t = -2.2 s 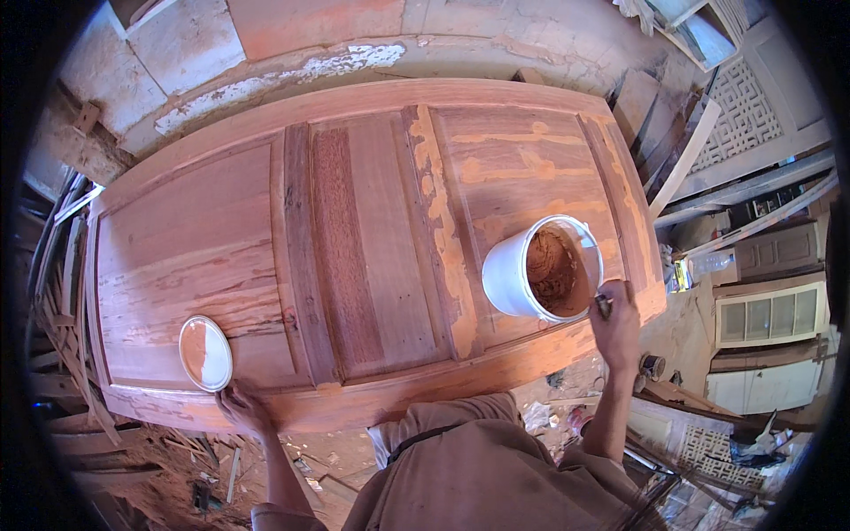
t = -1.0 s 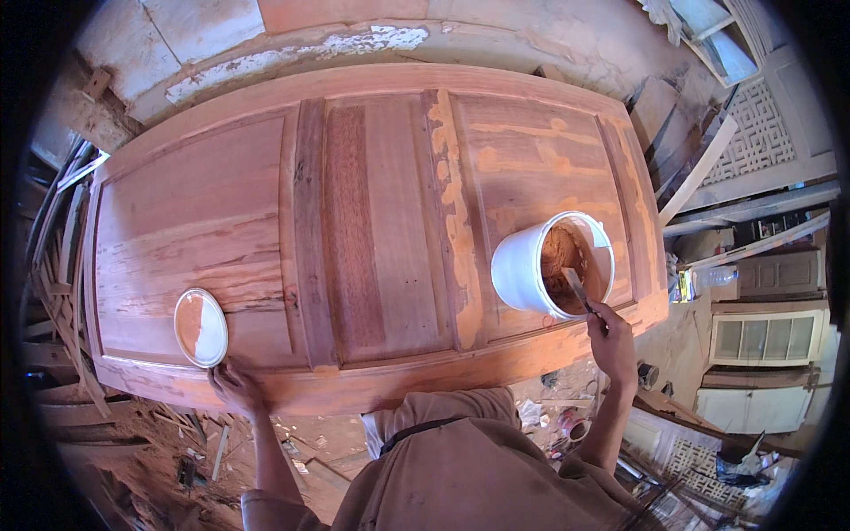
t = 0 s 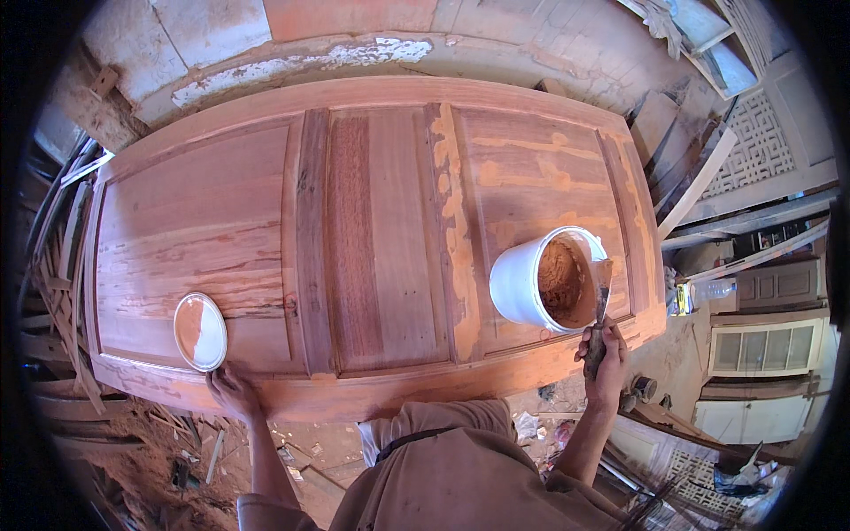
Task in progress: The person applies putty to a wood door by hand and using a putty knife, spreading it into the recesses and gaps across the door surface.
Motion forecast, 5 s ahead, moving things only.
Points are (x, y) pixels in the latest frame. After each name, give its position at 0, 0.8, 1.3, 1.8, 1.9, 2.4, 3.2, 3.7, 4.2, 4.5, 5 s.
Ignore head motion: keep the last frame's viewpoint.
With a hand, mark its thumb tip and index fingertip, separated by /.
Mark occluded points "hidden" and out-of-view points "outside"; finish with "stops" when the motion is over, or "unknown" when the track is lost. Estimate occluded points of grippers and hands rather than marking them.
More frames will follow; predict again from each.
metal putty knife: (599, 319) (446, 318) (448, 315) (441, 313) (432, 306) (426, 284) (422, 303) (408, 293) (425, 293) (445, 329) (440, 317)
right hand: (607, 328)/(599, 313) (452, 340)/(447, 311) (447, 324)/(438, 303) (445, 324)/(434, 308) (437, 323)/(427, 303) (432, 294)/(429, 277) (424, 316)/(424, 293) (414, 301)/(411, 285) (429, 309)/(426, 285) (441, 327)/(438, 306) (437, 320)/(436, 305)

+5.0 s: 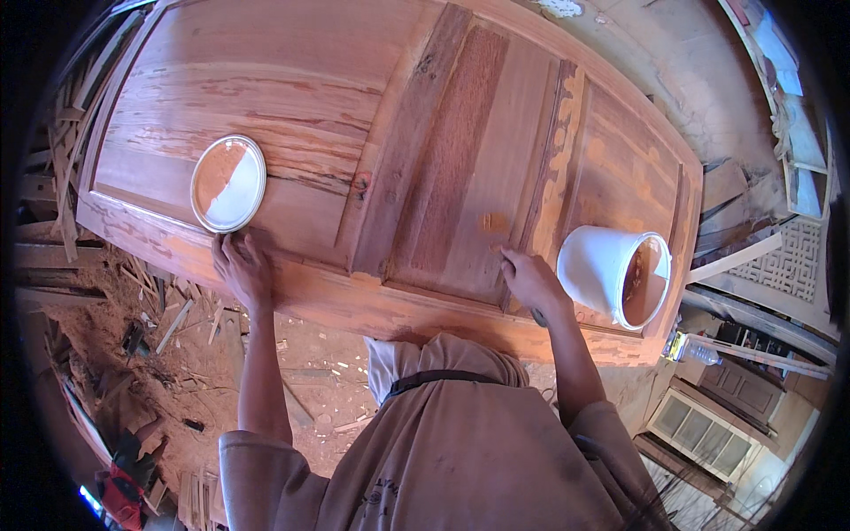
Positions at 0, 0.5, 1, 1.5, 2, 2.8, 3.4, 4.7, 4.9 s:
metal putty knife: (506, 259) (502, 261) (496, 247) (501, 247) (493, 241) (511, 282) (487, 296) (478, 264) (505, 276)
right hand: (505, 261)/(504, 246) (505, 257)/(508, 236) (498, 254)/(494, 239) (501, 263)/(504, 241) (496, 247)/(494, 229) (507, 288)/(509, 267) (490, 304)/(495, 279) (487, 280)/(479, 261) (513, 290)/(505, 273)

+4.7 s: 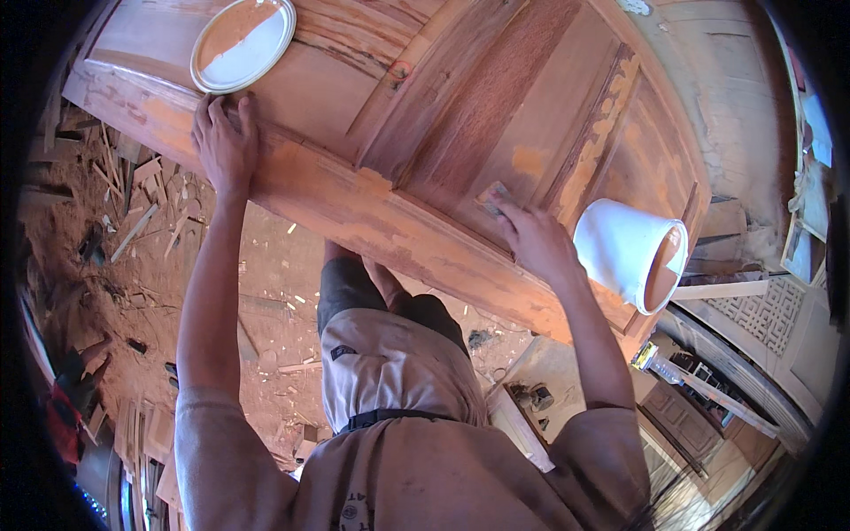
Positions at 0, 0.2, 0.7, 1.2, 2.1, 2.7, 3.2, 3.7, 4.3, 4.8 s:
metal putty knife: (499, 202) (522, 224) (516, 227) (515, 218) (515, 222) (513, 243) (516, 231) (520, 237) (473, 192) (488, 187)
right hand: (507, 222)/(500, 199) (528, 241)/(522, 222) (510, 251)/(519, 222) (520, 240)/(513, 218) (520, 236)/(517, 211) (507, 260)/(517, 235) (520, 247)/(515, 226) (528, 242)/(524, 225) (475, 212)/(480, 185) (496, 206)/(484, 186)

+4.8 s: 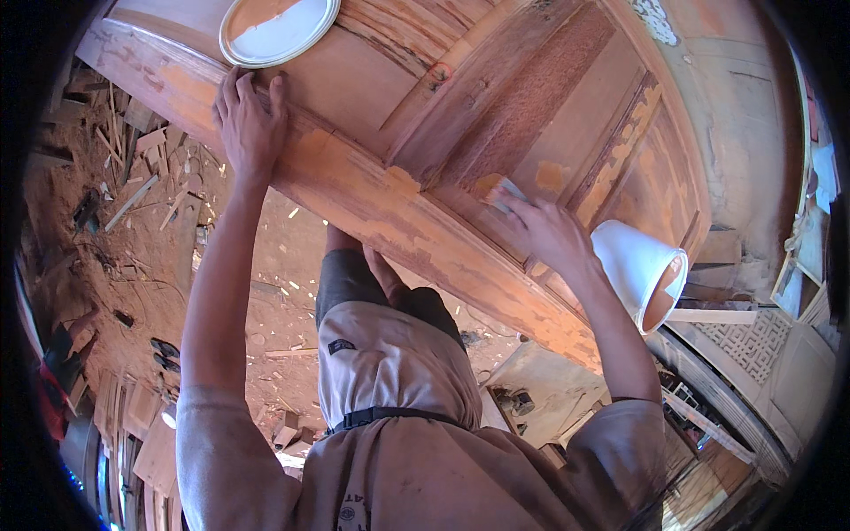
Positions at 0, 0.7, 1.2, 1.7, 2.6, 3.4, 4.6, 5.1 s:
metal putty knife: (509, 199) (513, 196) (538, 200) (517, 194) (544, 181) (525, 172) (600, 196) (565, 160)
left hand: (278, 82)/(248, 76) (277, 81)/(247, 75) (277, 81)/(247, 74) (276, 80)/(247, 74) (269, 86)/(242, 79) (268, 91)/(243, 84) (294, 129)/(253, 126) (289, 130)/(254, 126)
right hand: (515, 219)/(505, 198) (516, 217)/(507, 190) (543, 211)/(535, 189) (521, 212)/(517, 184) (546, 192)/(544, 167) (524, 180)/(525, 169) (596, 207)/(602, 176) (559, 171)/(559, 138)

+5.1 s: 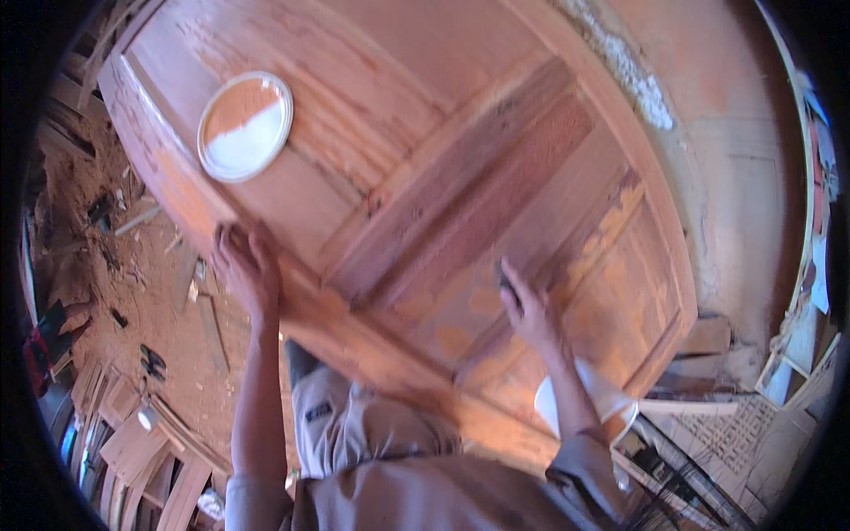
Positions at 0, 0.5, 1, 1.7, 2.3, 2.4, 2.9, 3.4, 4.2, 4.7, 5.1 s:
metal putty knife: (507, 283) (489, 282) (492, 286) (505, 259) (519, 240) (515, 240) (529, 226) (528, 219) (546, 282) (536, 215) (540, 209)
right hand: (501, 293)/(503, 260) (492, 299)/(492, 265) (494, 303)/(495, 270) (508, 279)/(503, 249) (524, 259)/(520, 231) (522, 258)/(517, 231) (535, 247)/(530, 221) (527, 228)/(531, 214) (541, 295)/(546, 267) (541, 232)/(537, 205) (549, 229)/(543, 203)

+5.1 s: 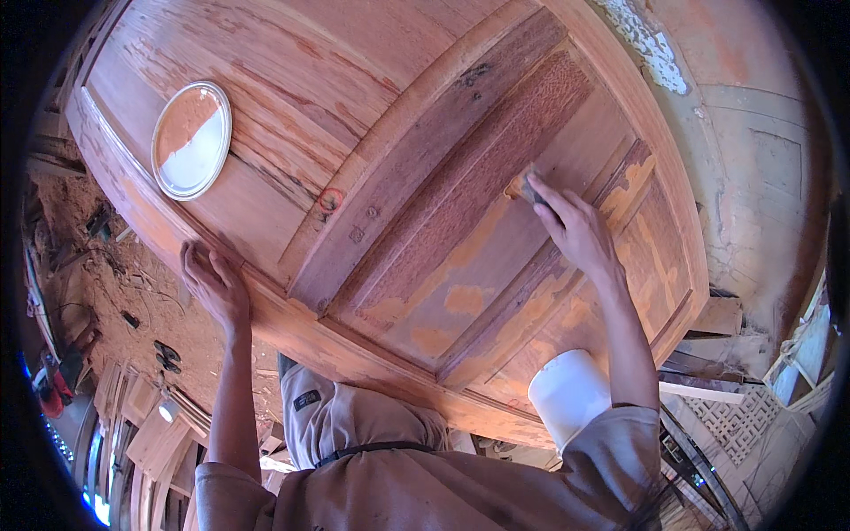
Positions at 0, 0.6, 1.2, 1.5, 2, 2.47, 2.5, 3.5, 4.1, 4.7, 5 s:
metal putty knife: (530, 190) (544, 177) (579, 164) (544, 165) (521, 263) (556, 171) (559, 171) (578, 153) (571, 134) (582, 127) (555, 157)
right hand: (541, 213)/(533, 183) (551, 198)/(546, 170) (573, 178)/(572, 153) (546, 171)/(549, 156) (516, 271)/(519, 237) (562, 189)/(559, 158) (563, 188)/(559, 157) (575, 167)/(572, 141) (579, 153)/(577, 130) (583, 130)/(582, 121) (556, 163)/(554, 154)

